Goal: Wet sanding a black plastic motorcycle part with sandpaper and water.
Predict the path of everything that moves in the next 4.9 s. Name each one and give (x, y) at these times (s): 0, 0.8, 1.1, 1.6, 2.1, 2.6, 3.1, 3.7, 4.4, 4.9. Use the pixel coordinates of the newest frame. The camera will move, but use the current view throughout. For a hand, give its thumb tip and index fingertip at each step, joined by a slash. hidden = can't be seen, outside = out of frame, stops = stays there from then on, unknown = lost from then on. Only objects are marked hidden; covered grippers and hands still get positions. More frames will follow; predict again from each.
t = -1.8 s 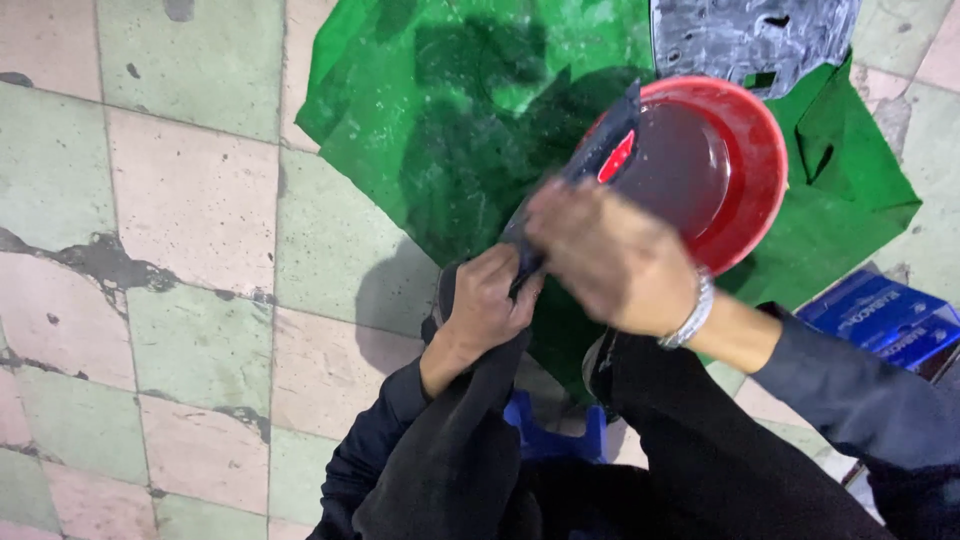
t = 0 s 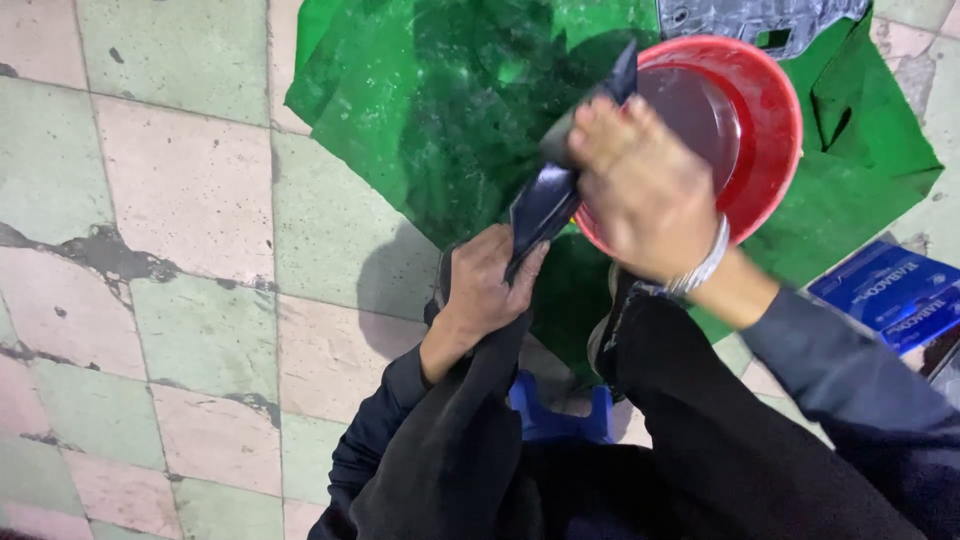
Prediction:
black plastic motorcycle panel with red reflector: (552, 187) (500, 136) (495, 132) (498, 147) (516, 192) (579, 225) (602, 214) (551, 230) (564, 244) (574, 243)
small piece of gray sandpaper: (567, 135) (491, 183) (496, 166) (512, 139) (560, 178) (653, 129) (659, 142) (615, 126) (629, 123) (644, 166)
left hand: (539, 249)/(514, 260) (530, 214)/(515, 203) (518, 235)/(505, 234) (526, 233)/(515, 217) (510, 279)/(499, 280) (563, 200)/(553, 194) (591, 208)/(587, 198) (518, 186)/(524, 202) (536, 184)/(537, 207) (546, 191)/(532, 217)
right hand: (574, 193)/(553, 161) (509, 233)/(482, 197) (513, 209)/(494, 181) (528, 172)/(515, 142) (581, 220)/(560, 185) (643, 161)/(644, 129) (626, 209)/(641, 146) (576, 212)/(596, 130) (589, 208)/(616, 127) (604, 225)/(633, 142)

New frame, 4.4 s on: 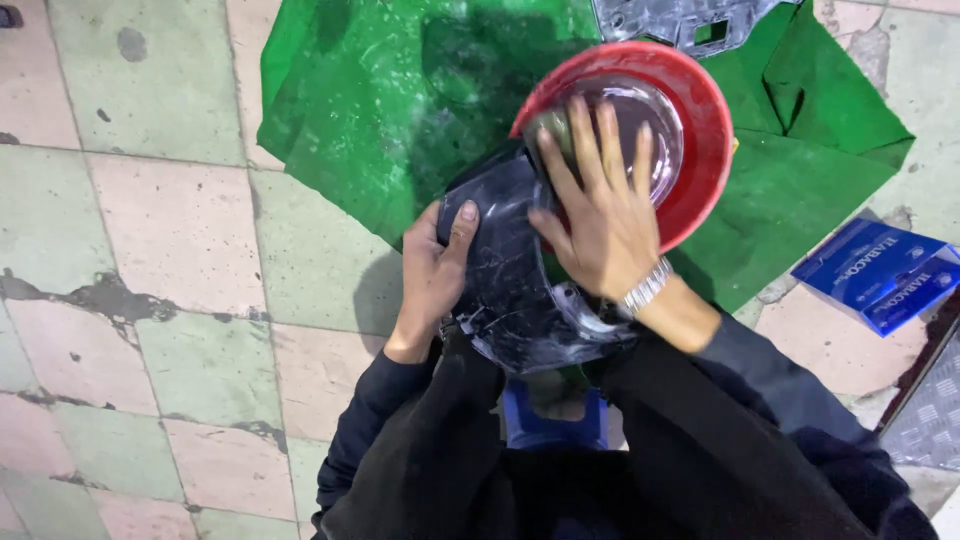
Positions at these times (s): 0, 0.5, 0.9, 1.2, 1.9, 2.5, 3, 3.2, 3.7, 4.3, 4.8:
black plastic motorcycle panel with red reflector: (507, 255) (519, 253) (537, 255) (554, 247) (488, 269) stops
small piece of gray sandpaper: (552, 135) (575, 173) (599, 162) (615, 157) (518, 161) (521, 153) (544, 171) (545, 179) (529, 150) (540, 158) (542, 162)
left hand: (472, 201)/(479, 222) (484, 206)/(477, 232) (509, 207)/(506, 229) (537, 194)/(533, 225) (448, 228)/(459, 241) (454, 222)/(460, 242) (454, 224)/(460, 242) (457, 223)/(441, 259) (457, 220)/(448, 252) (459, 219)/(458, 243) (460, 214)/(461, 239)
right hand: (526, 219)/(542, 139) (547, 233)/(559, 152) (565, 227)/(582, 155) (583, 221)/(598, 155) (506, 234)/(514, 154) (510, 224)/(519, 144) (521, 241)/(524, 164) (519, 243)/(526, 162) (515, 217)/(522, 137) (516, 228)/(522, 152) (516, 229)/(525, 152)

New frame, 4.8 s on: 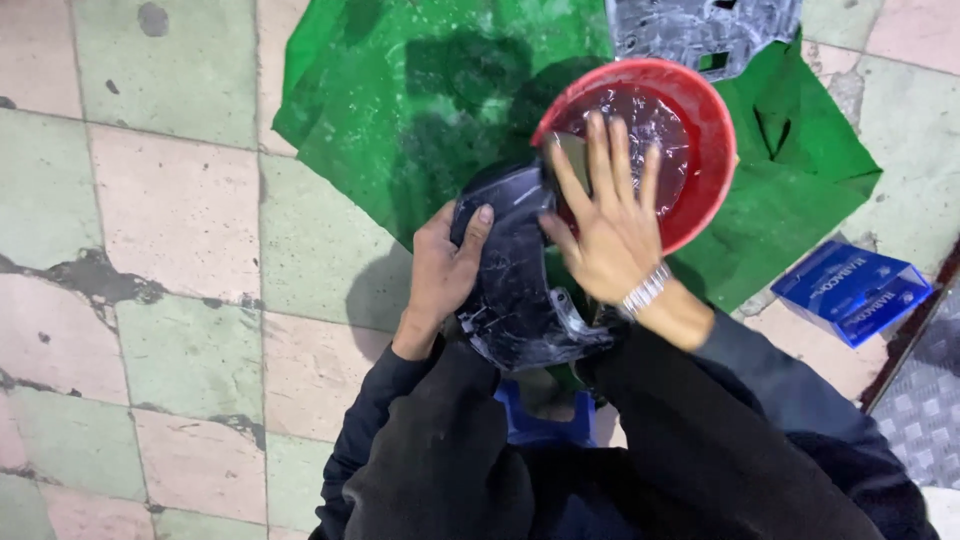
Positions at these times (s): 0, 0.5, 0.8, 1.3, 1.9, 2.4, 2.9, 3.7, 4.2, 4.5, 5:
black plastic motorcycle panel with red reflector: (514, 258) (517, 253) (517, 253) (519, 257) (538, 241) (534, 236) (521, 231) (532, 231) stops
small piece of gray sandpaper: (570, 162) (572, 189) (573, 199) (527, 229) (545, 229) (545, 230) (639, 175) (542, 203) (534, 221) (535, 219) (546, 209)
left hand: (487, 206)/(484, 230) (486, 209)/(480, 235) (484, 207)/(478, 235) (495, 209)/(485, 237) (511, 226)/(498, 253) (506, 226)/(491, 253) (488, 219)/(475, 252) (503, 207)/(505, 242) (486, 214)/(492, 255) (492, 214)/(495, 255) (496, 216)/(501, 256)
right hand: (540, 223)/(555, 151) (539, 243)/(554, 170) (537, 254)/(552, 181) (520, 272)/(527, 203) (555, 247)/(553, 230) (542, 248)/(555, 226) (638, 183)/(640, 175) (536, 236)/(528, 218) (528, 251)/(529, 219) (529, 251)/(525, 225) (547, 236)/(537, 215)

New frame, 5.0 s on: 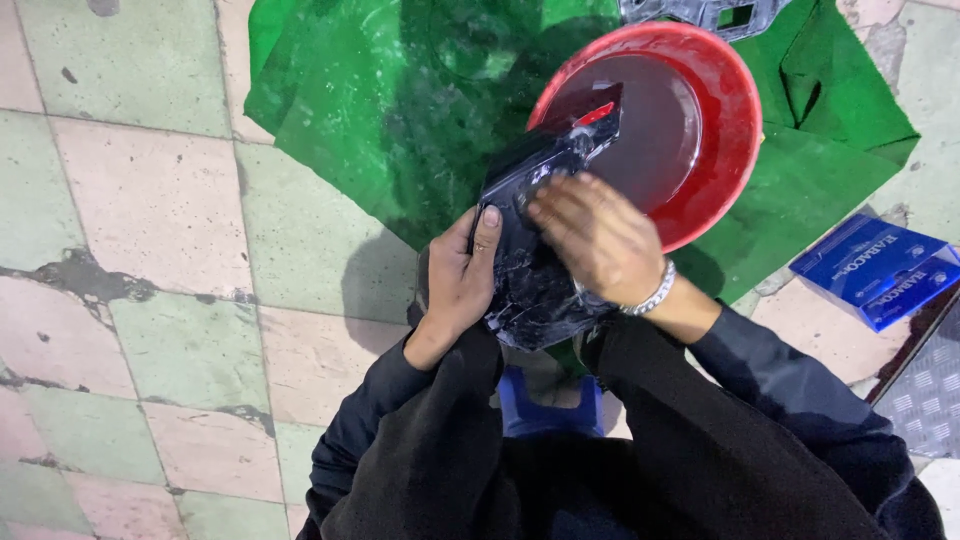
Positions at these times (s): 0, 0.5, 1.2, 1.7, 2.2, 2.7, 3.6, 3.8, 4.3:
black plastic motorcycle panel with red reflector: (530, 233) (530, 231) (541, 234) (541, 218) stops
small piece of gray sandpaper: (540, 202) (546, 216) (576, 190) (532, 230) (528, 218) (560, 161) (508, 192) (544, 141) (524, 175)
left hand: (485, 212)/(493, 254) (488, 212)/(501, 248) (489, 214)/(495, 261) (486, 210)/(497, 253) (484, 209)/(509, 234) (546, 253)/(531, 251) (543, 250)/(530, 260) (544, 247)/(535, 258) (545, 248)/(536, 255)
right hand: (543, 234)/(531, 210) (534, 250)/(524, 229) (567, 237)/(551, 207) (535, 254)/(525, 235) (543, 242)/(529, 221) (548, 211)/(540, 186) (539, 218)/(526, 187) (548, 184)/(540, 153) (524, 208)/(518, 180)

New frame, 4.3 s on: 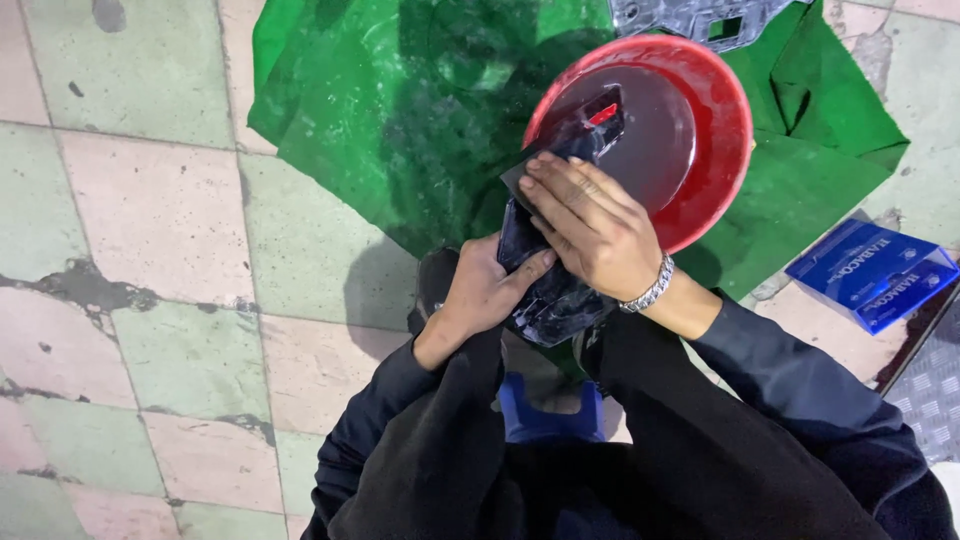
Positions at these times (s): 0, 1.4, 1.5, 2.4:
small piece of gray sandpaper: (525, 181) (573, 198) (552, 235) (549, 239)
right hand: (525, 213)/(519, 186) (566, 237)/(557, 213) (561, 254)/(549, 227) (563, 264)/(545, 239)

